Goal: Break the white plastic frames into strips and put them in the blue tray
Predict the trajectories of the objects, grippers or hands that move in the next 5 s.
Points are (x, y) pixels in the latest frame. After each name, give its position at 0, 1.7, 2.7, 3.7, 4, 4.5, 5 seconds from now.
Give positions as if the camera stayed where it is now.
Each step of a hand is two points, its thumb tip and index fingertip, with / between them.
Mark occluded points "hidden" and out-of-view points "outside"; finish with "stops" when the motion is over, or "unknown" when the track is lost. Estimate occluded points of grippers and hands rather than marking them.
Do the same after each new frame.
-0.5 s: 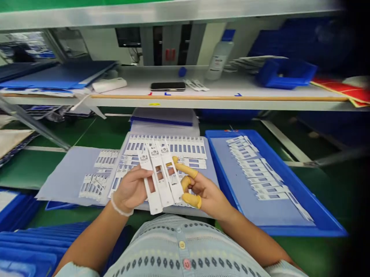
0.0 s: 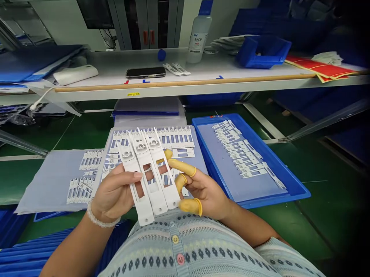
bunch of white plastic frames: (143, 177) (150, 171) (159, 183) (155, 199) (149, 192) (149, 189) (160, 181)
white plastic frame strip: (163, 171) (168, 167) (194, 172) (196, 177) (191, 177) (188, 175) (190, 173)
left hand: (143, 173)/(146, 143) (154, 167)/(159, 148) (160, 177)/(162, 170) (156, 196)/(164, 188) (154, 189)/(154, 174) (154, 187)/(151, 174) (160, 173)/(163, 159)
right hand: (182, 210)/(167, 161) (181, 213)/(171, 182) (192, 197)/(186, 184) (193, 194)/(189, 189) (195, 196)/(190, 186) (195, 194)/(189, 183) (191, 210)/(183, 186)

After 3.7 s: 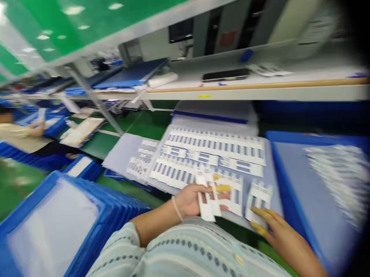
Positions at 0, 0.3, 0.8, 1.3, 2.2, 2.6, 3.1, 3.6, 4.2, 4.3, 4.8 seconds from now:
bunch of white plastic frames: (208, 196) (199, 187) (197, 185) (216, 180) (229, 179) (230, 178) (238, 179) (220, 179) (235, 185) (249, 190) (281, 205)
white plastic frame strip: (258, 203) (255, 200) (250, 196) (256, 198) stops
white plastic frame strip: hidden hidden hidden hidden (239, 179) (240, 179) (252, 183) (274, 197) hidden hidden hidden
left hand: (211, 194)/(220, 191) (209, 186)/(209, 174) (208, 185)/(204, 173) (225, 172)/(226, 162) (228, 158)/(247, 156) (240, 172)/(246, 151) (253, 178)/(262, 163) (231, 174)/(232, 164) (246, 182)/(254, 182) (261, 189)/(266, 186) (313, 206)/(312, 197)
right hand: (252, 219)/(246, 211) (255, 222)/(249, 207) (255, 220)/(249, 204) (260, 225)/(251, 197) (249, 220)/(244, 194) (283, 242)/(279, 188) (269, 229)/(264, 196) (273, 218)/(273, 204) (277, 219)/(272, 205) (272, 213)/(268, 202) (291, 214)/(294, 207)

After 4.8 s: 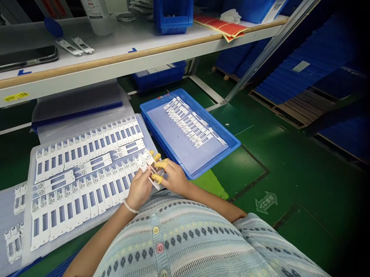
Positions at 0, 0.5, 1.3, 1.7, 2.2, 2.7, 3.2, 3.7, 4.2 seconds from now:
bunch of white plastic frames: (150, 169) (171, 145) (186, 157) stops
left hand: (152, 164)/(154, 155) (159, 167)/(150, 151) (125, 201)/(126, 190) (97, 223)/(100, 209) (49, 256)/(60, 237) outside/(34, 263) outside outside outside
right hand: (153, 174)/(154, 167) (173, 151)/(173, 149) (147, 165)/(142, 164) (136, 172)/(130, 169) (119, 179)/(113, 176) unknown

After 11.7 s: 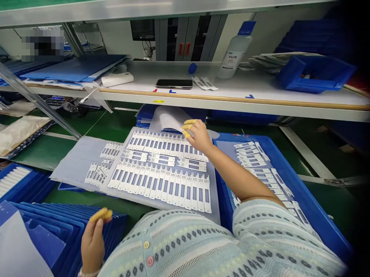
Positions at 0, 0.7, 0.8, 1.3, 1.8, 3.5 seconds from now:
translucent white foam sheet: (171, 120) (187, 135) (184, 142) (159, 158) (165, 158) (102, 196)
left hand: (104, 211)/(110, 202) (170, 129)/(158, 114) (151, 123)/(155, 114) (111, 169)/(116, 170) (114, 182)/(121, 174) unknown
right hand: (184, 132)/(180, 130) (226, 167)/(220, 155) (226, 181)/(228, 171) (219, 199)/(206, 187) (219, 199)/(209, 190) (98, 243)/(101, 228)

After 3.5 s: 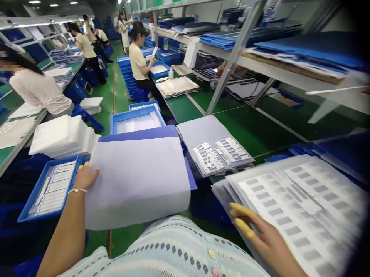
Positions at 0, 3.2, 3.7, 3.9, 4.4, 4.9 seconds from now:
translucent white foam sheet: hidden (126, 135) (130, 159) (126, 165) (127, 168) (127, 171)
blue divider board: hidden hidden (131, 186) (123, 183) (126, 173) (126, 174)
right hand: (241, 228)/(234, 213) (170, 129)/(170, 131) (168, 160)/(172, 159) (168, 168)/(173, 169) (172, 175)/(177, 169) (174, 176)/(176, 170)

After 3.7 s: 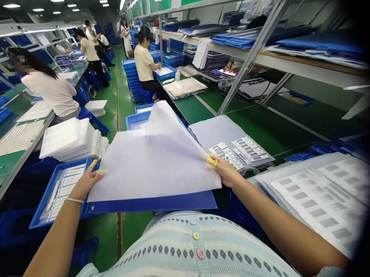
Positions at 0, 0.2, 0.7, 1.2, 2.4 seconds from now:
translucent white foam sheet: (157, 160) (154, 166) (153, 170) (152, 172) (150, 177)
blue divider board: (153, 189) (152, 185) (153, 175) (151, 176) (150, 179)
left hand: (104, 171)/(96, 162) (101, 173)/(93, 167) (102, 178)/(91, 170) (103, 177)/(93, 170) (102, 165)/(104, 167)
right hand: (203, 160)/(203, 159) (204, 169)/(205, 170) (203, 176)/(205, 169) (203, 178)/(204, 170) (213, 179)/(211, 183)

